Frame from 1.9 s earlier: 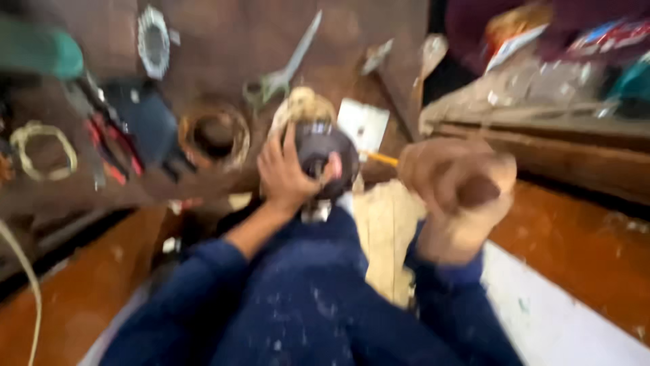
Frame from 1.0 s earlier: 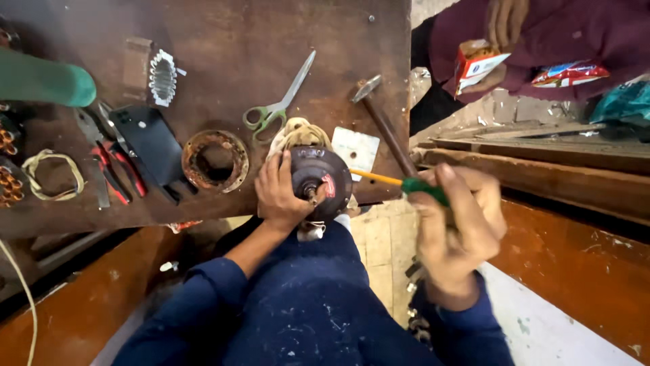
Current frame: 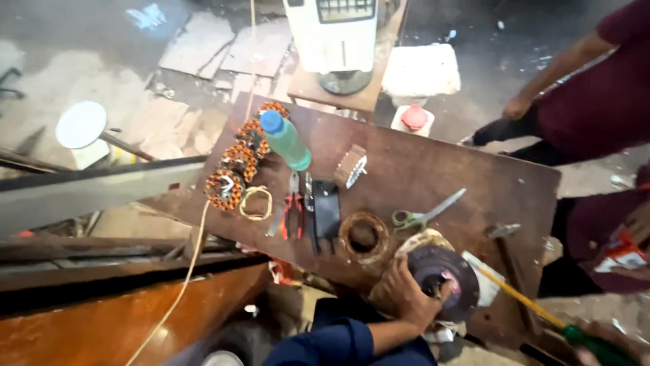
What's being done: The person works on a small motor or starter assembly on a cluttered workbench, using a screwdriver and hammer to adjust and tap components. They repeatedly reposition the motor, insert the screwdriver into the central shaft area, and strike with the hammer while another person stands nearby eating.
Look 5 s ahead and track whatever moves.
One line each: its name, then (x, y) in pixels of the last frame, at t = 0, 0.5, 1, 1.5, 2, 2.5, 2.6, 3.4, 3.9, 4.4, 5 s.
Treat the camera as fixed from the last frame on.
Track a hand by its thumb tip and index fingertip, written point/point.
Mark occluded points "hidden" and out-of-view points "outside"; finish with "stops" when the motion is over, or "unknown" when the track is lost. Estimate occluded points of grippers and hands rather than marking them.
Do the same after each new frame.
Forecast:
dark round fan motor: (443, 285) (451, 281) (447, 272) (448, 272) (447, 273) (447, 271) (445, 272) (448, 270) (449, 269) (447, 269) (447, 274)
yellow screwdriver with green handle: (548, 317) outside outside outside outside outside outside outside outside (499, 320) outside
left hand: (453, 282)/(403, 249) (454, 289)/(443, 241) (453, 276)/(424, 237) stops
right hand: (553, 287)/(594, 267) outside outside outside outside outside outside outside outside outside outside

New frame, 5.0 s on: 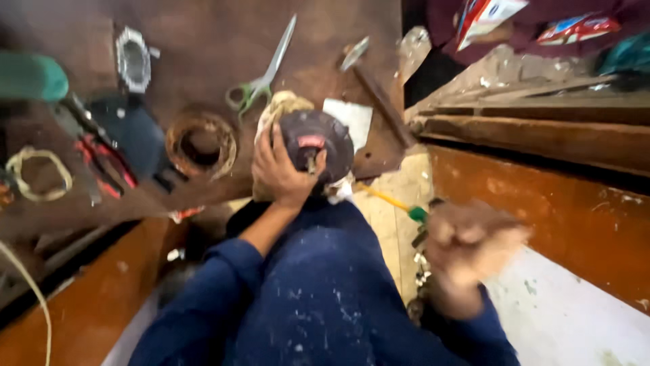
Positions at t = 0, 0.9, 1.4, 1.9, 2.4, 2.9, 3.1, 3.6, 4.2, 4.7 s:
yellow screwdriver with green handle: (406, 208) (409, 225) (395, 225) (393, 225) (344, 230) (376, 209) (376, 213) (369, 213) (439, 128) (334, 100)
left hand: (324, 144)/(277, 117) (324, 143)/(277, 117) (325, 144)/(278, 116) (326, 143)/(279, 115) (323, 142)/(276, 114) (317, 145)/(270, 118) (317, 146)/(271, 118) (317, 145)/(273, 116) (313, 163)/(301, 111) (316, 168)/(277, 112)
right hand: (517, 244)/(468, 249) (529, 292)/(477, 268) (497, 296)/(453, 275) (483, 299)/(444, 279) (397, 292)/(380, 275) (365, 234)/(390, 208) (379, 252)/(383, 239) (379, 245)/(377, 235) (490, 160)/(507, 158) (372, 137)/(377, 134)

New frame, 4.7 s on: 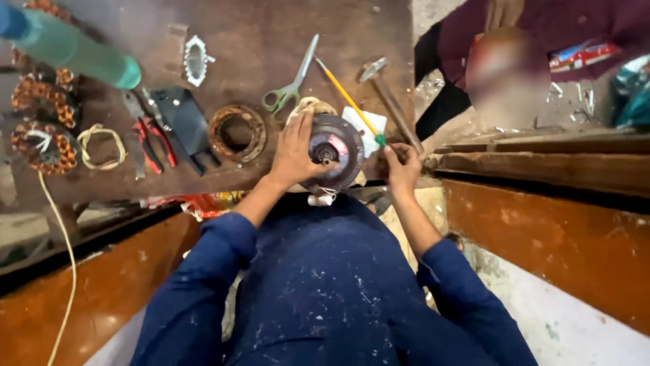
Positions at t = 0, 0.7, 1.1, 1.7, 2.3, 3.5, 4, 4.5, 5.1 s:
dark round fan motor: (328, 155) (333, 149) (334, 149) (333, 146) (336, 148) (336, 148) (320, 144) (312, 135) (303, 118)
yellow screwdriver with green handle: (357, 110) (355, 96) stops
hammer with wooden handle: (393, 105) (385, 147) (370, 168) (373, 165) (414, 107) (393, 97) (398, 89) stops
left hand: (334, 166)/(307, 111) (312, 134)/(306, 119) (314, 133)/(308, 119) (314, 130)/(307, 116) (308, 127)/(303, 117) (307, 127)/(303, 120) (303, 144)/(296, 130) (306, 145)/(301, 135) (303, 141)/(294, 128)
right hand: (389, 148)/(393, 146) (390, 158)/(395, 134) (376, 182)/(375, 162) (371, 182)/(369, 160) (409, 127)/(413, 106) (370, 104)/(372, 94) (312, 120)/(307, 112) (293, 134)/(287, 128) (305, 130)/(303, 123)

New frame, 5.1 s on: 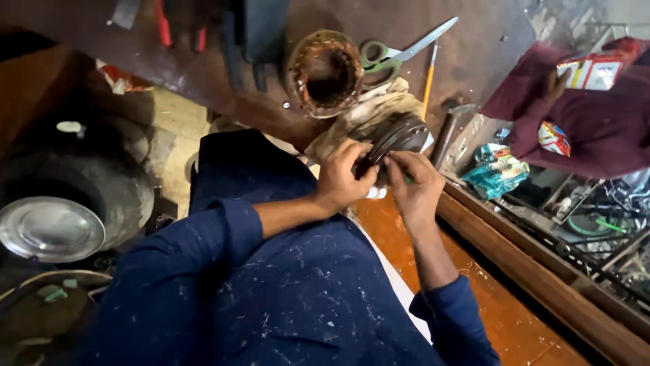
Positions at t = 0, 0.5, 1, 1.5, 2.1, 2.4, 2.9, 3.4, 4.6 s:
dark round fan motor: (392, 145) (396, 145) (399, 144) (399, 143) (398, 140) (399, 141) (397, 151) (386, 166) (389, 169)
yellow screwdriver with green handle: (427, 98) (427, 98) (427, 98) (427, 98) (427, 98) (427, 98) (427, 98) (428, 146) (426, 255)
left hand: (374, 167)/(370, 147) (377, 165)/(376, 145) (379, 165)/(378, 144) (379, 164)/(378, 143) (378, 163)/(376, 142) (378, 162)/(376, 143) (370, 157)/(366, 138) (362, 150)/(351, 137) (362, 154)/(353, 141)
right hand: (388, 160)/(393, 154) (394, 157)/(400, 151) (396, 159)/(403, 151) (395, 157)/(402, 151) (394, 155)/(400, 150) (394, 154)/(400, 149) (415, 149)/(421, 143) (434, 199)/(447, 184) (447, 306)/(461, 303)

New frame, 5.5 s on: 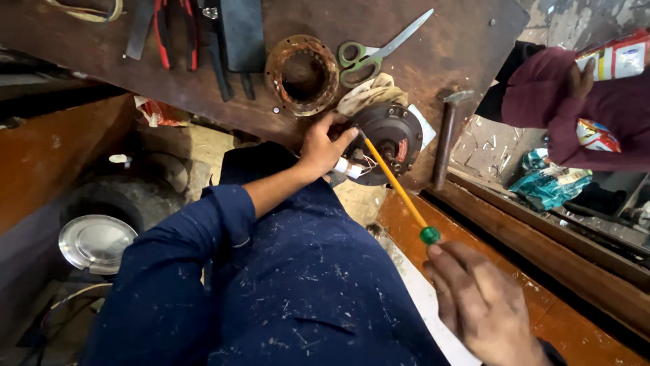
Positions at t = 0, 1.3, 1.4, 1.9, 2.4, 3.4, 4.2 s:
dark round fan motor: (384, 144) (380, 144) (379, 143) (376, 140) (394, 154) (385, 159) (388, 158)
yellow screwdriver with green handle: (414, 213) (416, 190) (416, 186) (437, 193) (494, 229) (500, 203) (498, 193)
left hand: (356, 132)/(348, 122) (353, 129)/(346, 121) (352, 130)/(345, 121) (343, 129)/(335, 120) (400, 136)/(417, 110) (397, 141)/(416, 125) (402, 149)/(415, 126)
right hand: (436, 272)/(442, 254) (442, 230)/(460, 208) (437, 223)/(461, 202) (481, 238)/(520, 235) (523, 279)/(559, 291) (543, 234)/(584, 247) (532, 222)/(598, 222)

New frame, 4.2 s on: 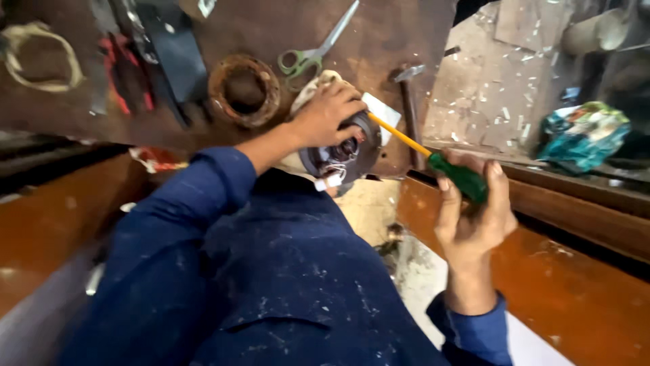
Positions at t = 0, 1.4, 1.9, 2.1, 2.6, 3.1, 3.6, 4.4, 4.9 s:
dark round fan motor: (343, 144) (323, 159) (324, 164) (336, 158) (334, 137) (333, 132) (328, 137) (330, 134) (335, 139)
yellow screwdriver with green handle: (425, 153) (387, 110) (395, 121) (409, 122) (476, 197) (454, 211) (438, 194) (448, 168) (445, 150)
left hand: (354, 132)/(361, 107) (341, 131)/(339, 125) (339, 132)/(336, 126) (347, 122)/(345, 111) (316, 123)/(306, 88) (334, 148)/(314, 89) (334, 149)/(302, 102) (335, 147)/(303, 100) (331, 126)/(333, 89)
right hand: (453, 173)/(498, 157) (406, 115)/(421, 91) (394, 127)/(410, 98) (407, 125)/(427, 93) (508, 222)/(548, 231) (474, 244)/(510, 257) (453, 225)/(489, 232) (456, 190)/(497, 183) (445, 162)/(490, 137)

